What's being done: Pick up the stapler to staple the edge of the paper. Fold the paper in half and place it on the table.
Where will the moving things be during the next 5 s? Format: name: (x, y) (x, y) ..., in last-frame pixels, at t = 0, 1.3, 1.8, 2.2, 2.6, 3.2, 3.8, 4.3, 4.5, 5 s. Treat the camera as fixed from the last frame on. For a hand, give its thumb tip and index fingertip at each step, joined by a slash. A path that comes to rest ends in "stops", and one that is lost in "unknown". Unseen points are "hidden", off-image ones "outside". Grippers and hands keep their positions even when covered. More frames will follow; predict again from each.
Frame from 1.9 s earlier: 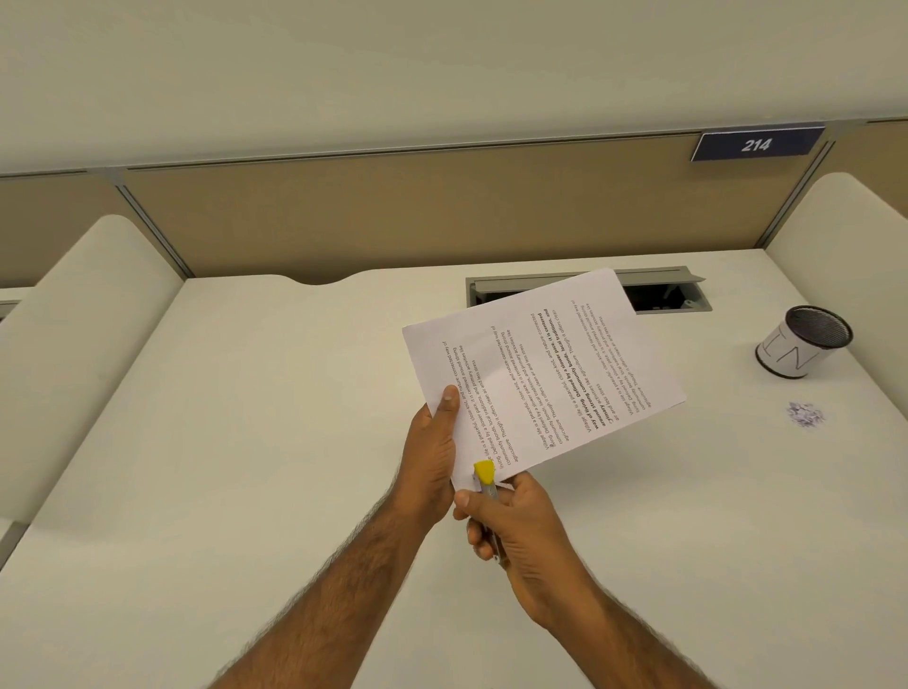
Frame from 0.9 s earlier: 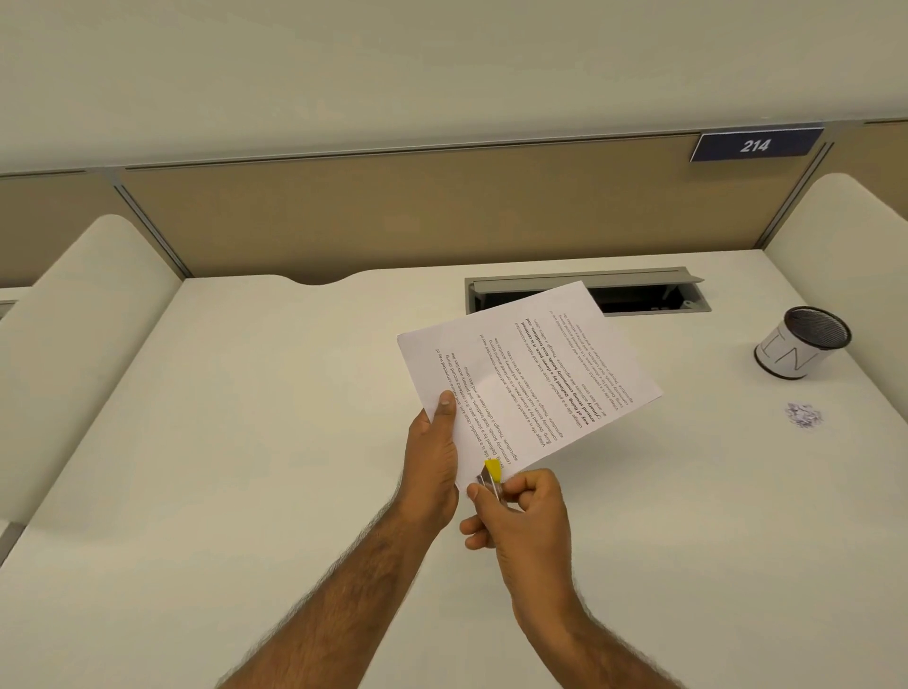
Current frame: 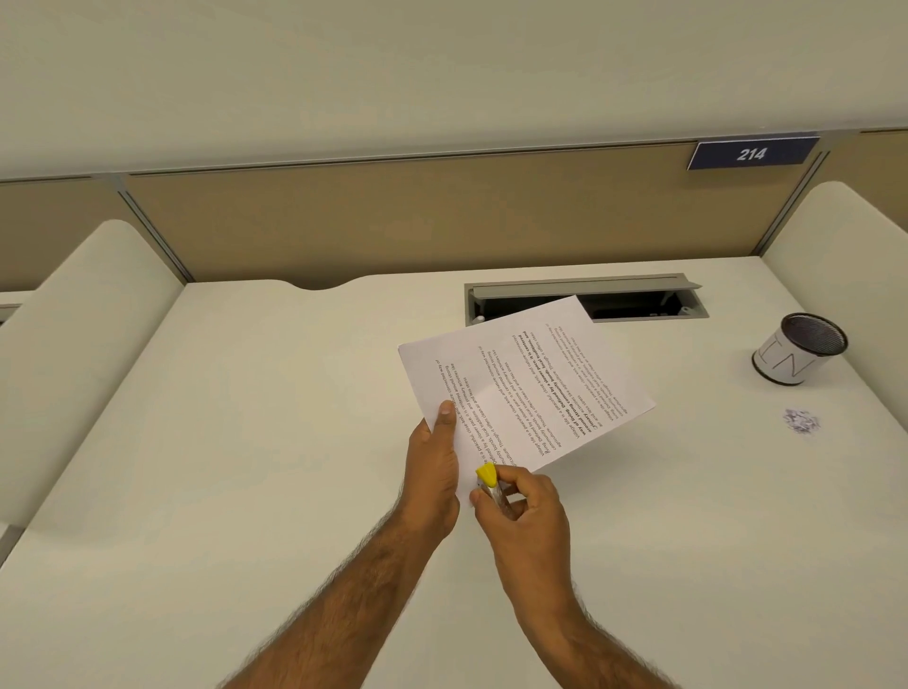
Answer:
printed white paper sheets: (522, 392) (476, 451) (487, 455) (492, 446) (495, 451) (539, 472) (520, 497) (487, 493) stops
small silver and yellow stapler: (497, 493) (573, 465) (543, 350) (529, 345) (523, 338) (530, 345) stops
left hand: (447, 406)/(461, 399) (409, 450)/(425, 449) (411, 447)/(430, 452) (420, 430)/(437, 440) (427, 422)/(441, 438) (423, 405)/(440, 415) (414, 417)/(425, 421) (374, 405)/(386, 411) (367, 405)/(376, 409) (380, 399)/(392, 399)
right hand: (471, 485)/(490, 466) (563, 445)/(563, 429) (534, 363)/(539, 352) (525, 351)/(528, 344) (516, 342)/(522, 338) (571, 436)/(561, 433) (565, 466)/(555, 456) (529, 461)/(521, 450) (523, 461)/(517, 451) (531, 463)/(526, 453)

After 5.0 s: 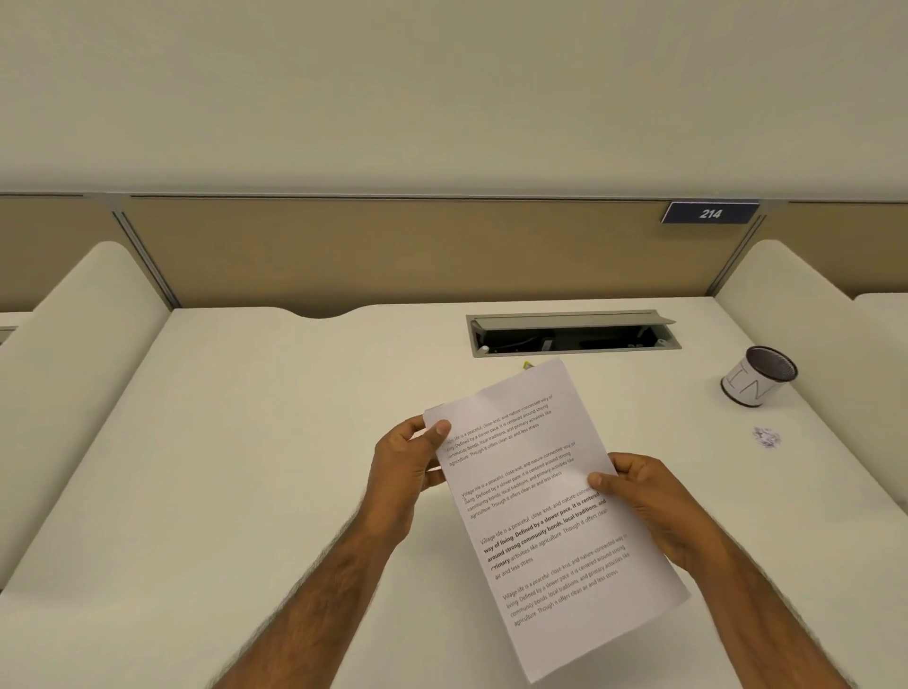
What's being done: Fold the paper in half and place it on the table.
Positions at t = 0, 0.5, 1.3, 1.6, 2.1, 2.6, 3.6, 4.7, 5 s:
printed white paper sheets: (548, 511) (514, 467) (504, 434) (493, 449) (496, 486) (492, 487) (494, 459) (536, 452) (534, 459)
left hand: (442, 426)/(450, 426) (464, 425)/(488, 427) (418, 395)/(443, 391) (429, 404)/(447, 394) (437, 417)/(448, 414) (434, 415)/(445, 412) (442, 403)/(451, 399) (444, 379)/(455, 374) (474, 416)/(487, 410)
right hand: (588, 481)/(578, 472) (523, 467)/(557, 415) (574, 409)/(552, 405) (567, 433)/(546, 428) (570, 363)/(560, 364) (576, 372)/(565, 368) (577, 351)/(580, 334) (591, 439)/(576, 415) (588, 459)/(570, 435)

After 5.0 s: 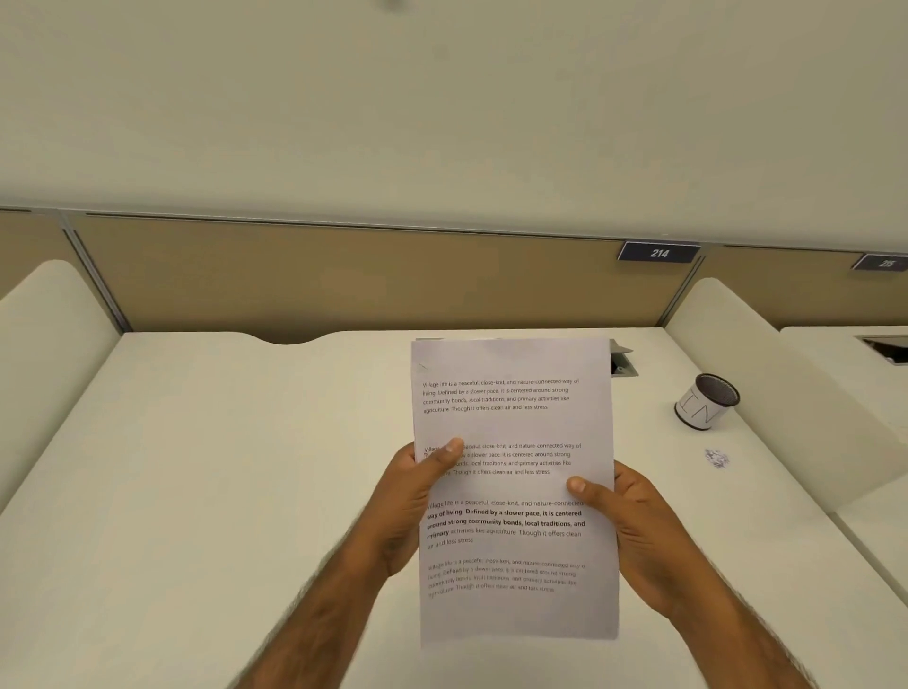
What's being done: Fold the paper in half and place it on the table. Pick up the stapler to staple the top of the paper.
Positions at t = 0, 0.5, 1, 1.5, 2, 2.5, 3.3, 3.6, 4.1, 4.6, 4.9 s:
printed white paper sheets: (516, 486) (530, 530) (543, 541) (548, 548) stops
small silver and yellow stapler: hidden (507, 400) (507, 400) (507, 400) (507, 400) (512, 403) (506, 445) (493, 463) stops
left hand: (462, 444)/(472, 438) (475, 463)/(484, 476) (494, 489)/(495, 498) (520, 524)/(495, 482) stops
right hand: (572, 485)/(553, 461) (582, 510)/(566, 503) (587, 511)/(595, 523) (595, 513)/(608, 524) (547, 449)/(543, 448) (526, 407)/(529, 409) (504, 451)/(504, 447) (495, 467)/(492, 463) (497, 466)/(485, 469) (497, 458)/(494, 469) (502, 454)/(501, 465)

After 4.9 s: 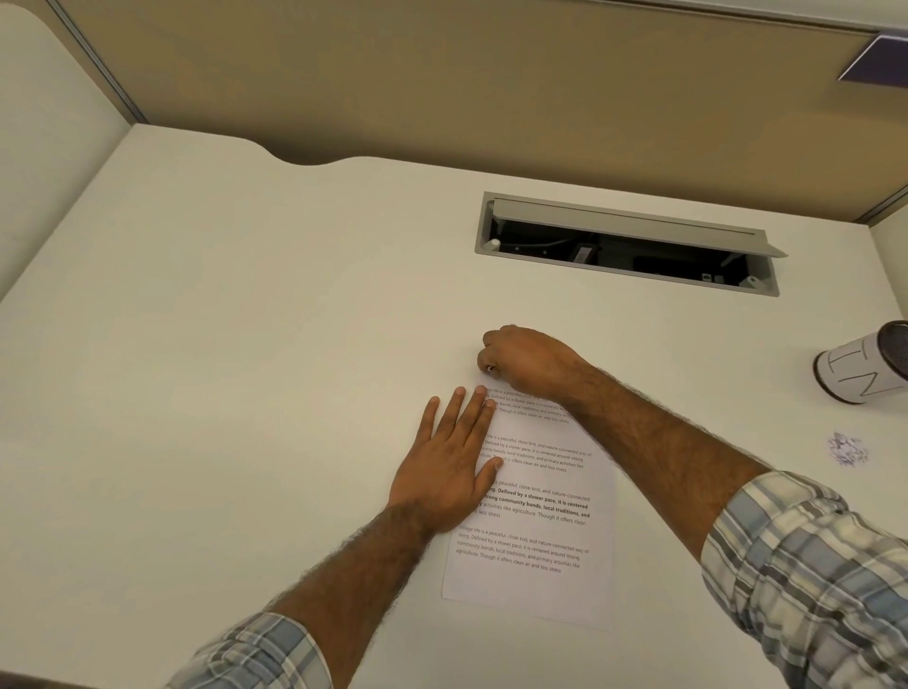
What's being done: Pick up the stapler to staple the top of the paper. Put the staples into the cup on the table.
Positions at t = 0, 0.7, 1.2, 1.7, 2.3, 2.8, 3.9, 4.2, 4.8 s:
small silver and yellow stapler: (491, 368) (506, 366) (559, 319) (572, 296) (579, 301) stops
left hand: (497, 454)/(486, 399) (497, 453)/(486, 399) (495, 455)/(486, 400) (496, 455)/(488, 398) (496, 456)/(487, 399) (497, 455)/(489, 398) (496, 456)/(484, 398) (507, 454)/(492, 393) (837, 510)/(791, 427)
right hand: (509, 364)/(499, 378) (506, 375)/(497, 363) (554, 293)/(555, 287) (591, 297)/(601, 296) (604, 314)/(608, 306) (492, 373)/(491, 376) (531, 397)/(528, 398) (660, 473)/(654, 473) outside

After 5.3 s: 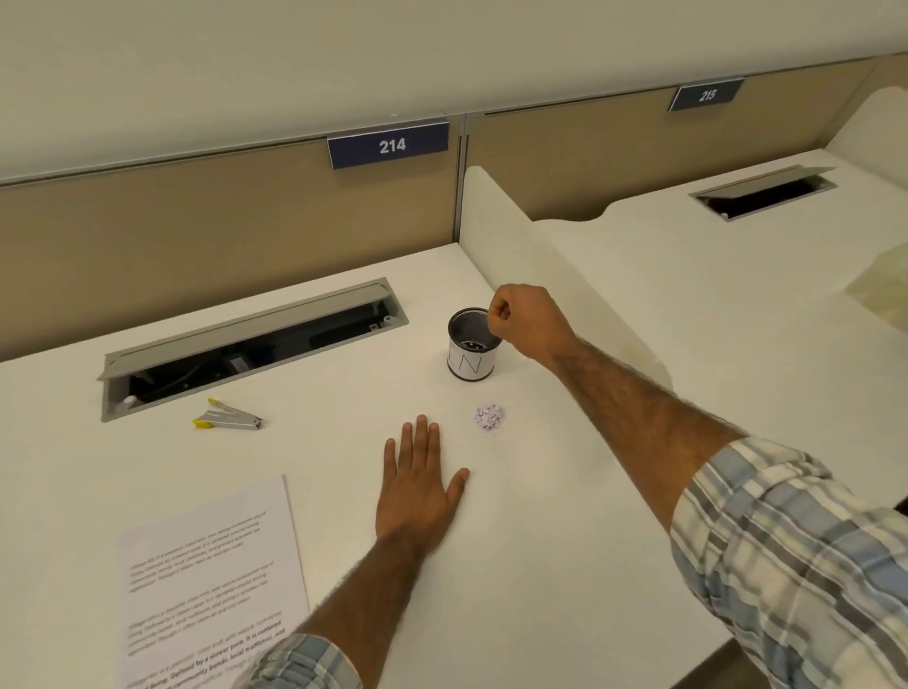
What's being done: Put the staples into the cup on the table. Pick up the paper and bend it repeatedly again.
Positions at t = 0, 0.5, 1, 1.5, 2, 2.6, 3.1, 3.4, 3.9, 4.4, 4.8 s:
printed white paper sheets: (213, 614) (213, 614) (213, 614) (213, 614) (213, 614) (213, 614) (214, 646) (139, 622) (20, 604) outside outside
left hand: (460, 467)/(429, 422) (460, 463)/(431, 420) (457, 463)/(429, 421) (354, 513)/(332, 464) outside/(97, 626) outside/(112, 632) outside/(91, 630) outside/(42, 611) outside outside outside
right hand: (503, 321)/(496, 325) (496, 306)/(485, 313) (490, 302)/(488, 305) (384, 446)/(382, 444) (256, 539)/(267, 490) (238, 537)/(256, 482) (236, 614)/(236, 597) (169, 597)/(165, 568) (68, 591)/(66, 553) (43, 601)/(67, 552) (25, 623)/(73, 548)

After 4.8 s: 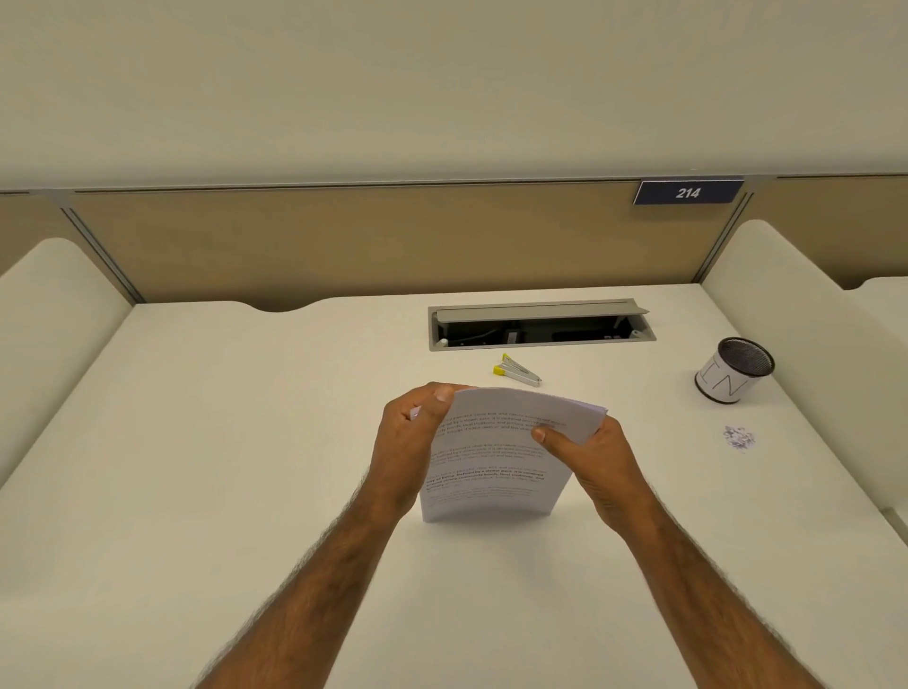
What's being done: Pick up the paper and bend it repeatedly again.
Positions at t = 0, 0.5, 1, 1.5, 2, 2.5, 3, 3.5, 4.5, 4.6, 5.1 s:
printed white paper sheets: (497, 459) (499, 455) (500, 378) (499, 401) (499, 456) (511, 463) (513, 454) (507, 453) (510, 444) (502, 456) (508, 465)
left hand: (447, 384)/(480, 391) (454, 383)/(473, 379) (373, 353)/(386, 334) (404, 384)/(416, 371) (436, 450)/(432, 437) (437, 465)/(445, 447) (438, 458)/(442, 441) (432, 454)/(432, 439) (434, 453)/(431, 437) (436, 456)/(436, 439) (433, 449)/(439, 446)
right hand: (538, 431)/(538, 404) (543, 423)/(536, 408) (587, 442)/(576, 419) (585, 420)/(581, 395) (569, 463)/(570, 441) (586, 474)/(580, 452) (589, 476)/(580, 451) (592, 470)/(584, 449) (600, 455)/(594, 433) (598, 468)/(584, 446) (589, 470)/(580, 453)

